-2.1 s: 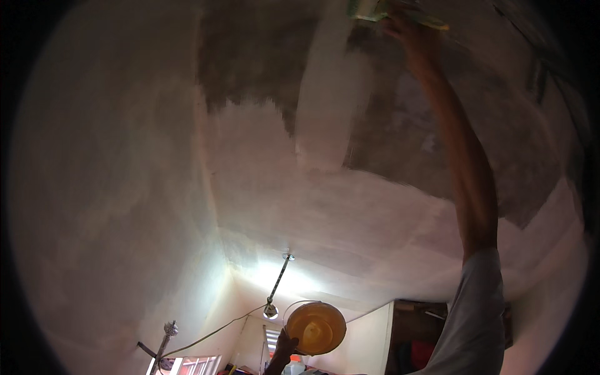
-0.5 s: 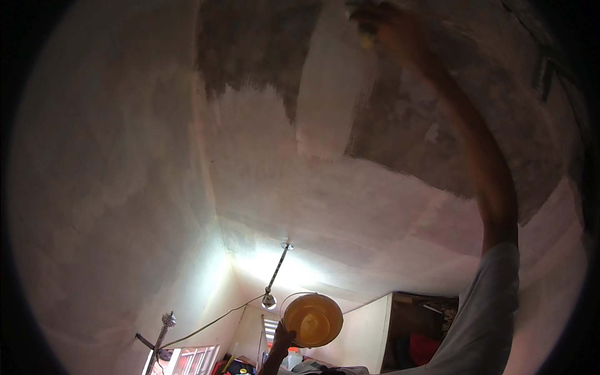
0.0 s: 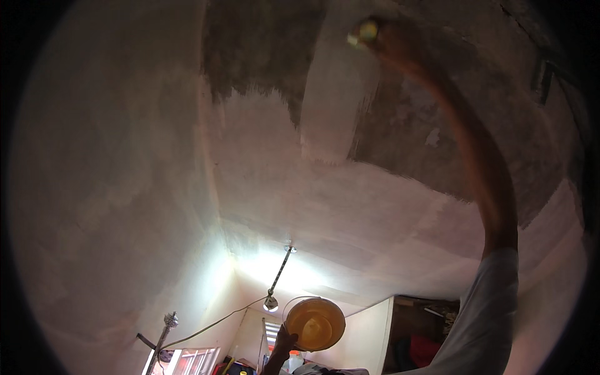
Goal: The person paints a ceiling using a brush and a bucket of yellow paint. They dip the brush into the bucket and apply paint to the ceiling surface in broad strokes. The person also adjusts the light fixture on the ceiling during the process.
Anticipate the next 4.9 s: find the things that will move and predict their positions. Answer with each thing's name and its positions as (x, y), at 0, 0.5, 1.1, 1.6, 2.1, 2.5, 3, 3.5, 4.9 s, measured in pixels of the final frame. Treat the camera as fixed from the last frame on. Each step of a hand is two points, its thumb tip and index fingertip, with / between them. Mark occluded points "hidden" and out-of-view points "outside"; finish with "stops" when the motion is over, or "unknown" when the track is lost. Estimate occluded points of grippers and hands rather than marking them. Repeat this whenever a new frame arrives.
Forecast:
paintbrush with green band: (361, 37) (378, 69) (354, 71) (353, 87) (336, 165) (373, 108) (364, 172) (378, 148) (369, 153)
right hand: (375, 42)/(371, 32) (386, 77)/(375, 66) (373, 74)/(375, 67) (372, 94)/(359, 83) (343, 171)/(337, 164) (378, 119)/(369, 108) (367, 177)/(363, 170) (374, 165)/(373, 158) (373, 160)/(369, 151)

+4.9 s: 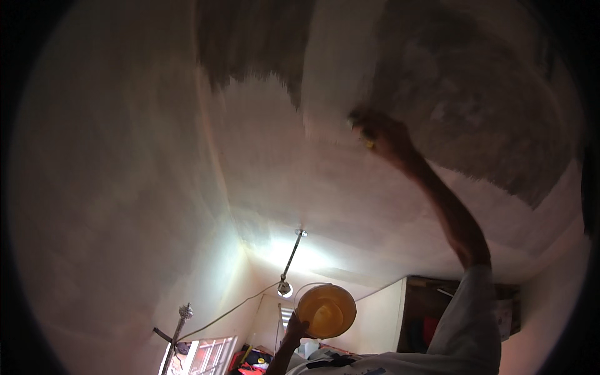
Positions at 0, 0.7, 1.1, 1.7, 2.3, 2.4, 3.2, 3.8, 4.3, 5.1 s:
paintbrush with green band: (360, 129) (358, 43) (355, 125) (368, 77) (355, 40) (365, 17) (315, 181) (361, 300) (348, 320) (341, 324)
red and white paint bucket with yellow interior: (326, 311) (323, 310) (325, 311) (328, 310) (326, 311) (328, 311) (327, 310) (332, 317) (328, 324) (329, 326)
left hand: (310, 324)/(304, 309) (306, 323)/(301, 307) (310, 322)/(305, 309) (311, 322)/(308, 308) (310, 323)/(306, 307) (311, 323)/(307, 307) (310, 323)/(306, 308) (316, 329)/(310, 313) (313, 336)/(306, 321) (312, 336)/(305, 322)
right hand: (364, 136)/(359, 127) (363, 49)/(353, 39) (358, 132)/(350, 122) (375, 86)/(362, 74) (363, 35)/(362, 26) (366, 21)/(365, 11) (317, 186)/(314, 180) (369, 294)/(367, 294) (351, 315)/(350, 317) (348, 318)/(348, 321)

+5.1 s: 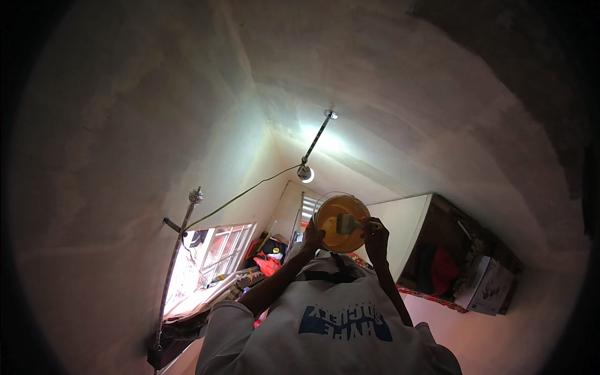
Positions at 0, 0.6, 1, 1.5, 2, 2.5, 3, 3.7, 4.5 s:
paintbrush with green band: (355, 225) (359, 222) (352, 224) (345, 222) (351, 221) (360, 220) (373, 214) (417, 217) (449, 235)
red and white paint bucket with yellow interior: (342, 224) (341, 223) (343, 221) (342, 222) (351, 220) (362, 219) (377, 212) (420, 209) (452, 224)
left hand: (323, 232)/(318, 215) (321, 233)/(317, 213) (324, 232)/(321, 212) (322, 234)/(319, 213) (329, 231)/(328, 212) (340, 227)/(339, 207) (362, 218)/(353, 199) (350, 221)/(353, 215) (314, 236)/(315, 231)
right hand: (363, 220)/(363, 223) (367, 221)/(367, 219) (356, 226)/(358, 220) (359, 224)/(362, 221) (366, 237)/(373, 227) (374, 241)/(378, 233) (387, 237)/(387, 230) (421, 235)/(421, 231) (450, 238)/(449, 238)

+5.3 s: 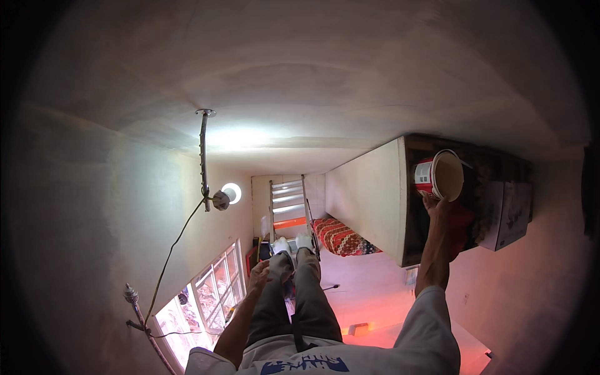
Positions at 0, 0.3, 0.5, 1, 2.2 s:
left hand: (268, 267)/(268, 260) (272, 271)/(271, 262) (274, 267)/(275, 258) (280, 246)/(279, 245) (264, 230)/(263, 226)
right hand: (443, 192)/(437, 189) (404, 214)/(415, 204) (405, 215)/(415, 207) (412, 209)/(420, 206) (404, 204)/(414, 206)

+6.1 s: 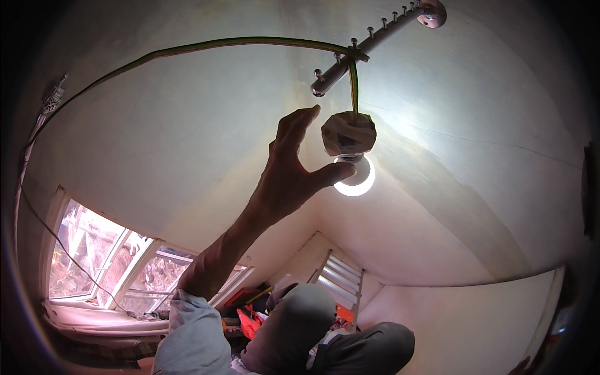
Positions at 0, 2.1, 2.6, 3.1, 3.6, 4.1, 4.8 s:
light bulb in wired socket: (352, 161) (283, 28) (275, 29) (280, 25) (278, 22) (281, 21) outside
left hand: (344, 173)/(311, 113) (302, 77)/(296, 37) (293, 83)/(289, 44) (299, 81)/(298, 41) (298, 79)/(298, 43) (302, 77)/(300, 46) (280, 51)/(302, 48)

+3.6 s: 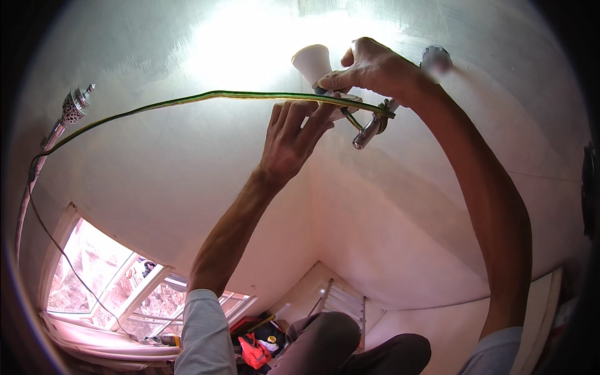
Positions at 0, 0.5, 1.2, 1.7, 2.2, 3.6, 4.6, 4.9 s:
light bulb in wired socket: (319, 75) (320, 73) (322, 50) (338, 41) (366, 40) (449, 74) (453, 101) (453, 104)
left hand: (328, 125)/(335, 97) (331, 123)/(336, 99) (319, 102)/(333, 97) (333, 96)/(340, 82) (340, 88)/(345, 73) (349, 72)/(371, 64) (357, 71)/(376, 69) (350, 60)/(381, 64)
right hand: (322, 89)/(350, 64) (320, 96)/(348, 67) (333, 79)/(355, 48) (341, 68)/(369, 51) (365, 60)/(395, 50) (421, 95)/(445, 97) (415, 111)/(435, 99) (413, 115)/(433, 103)

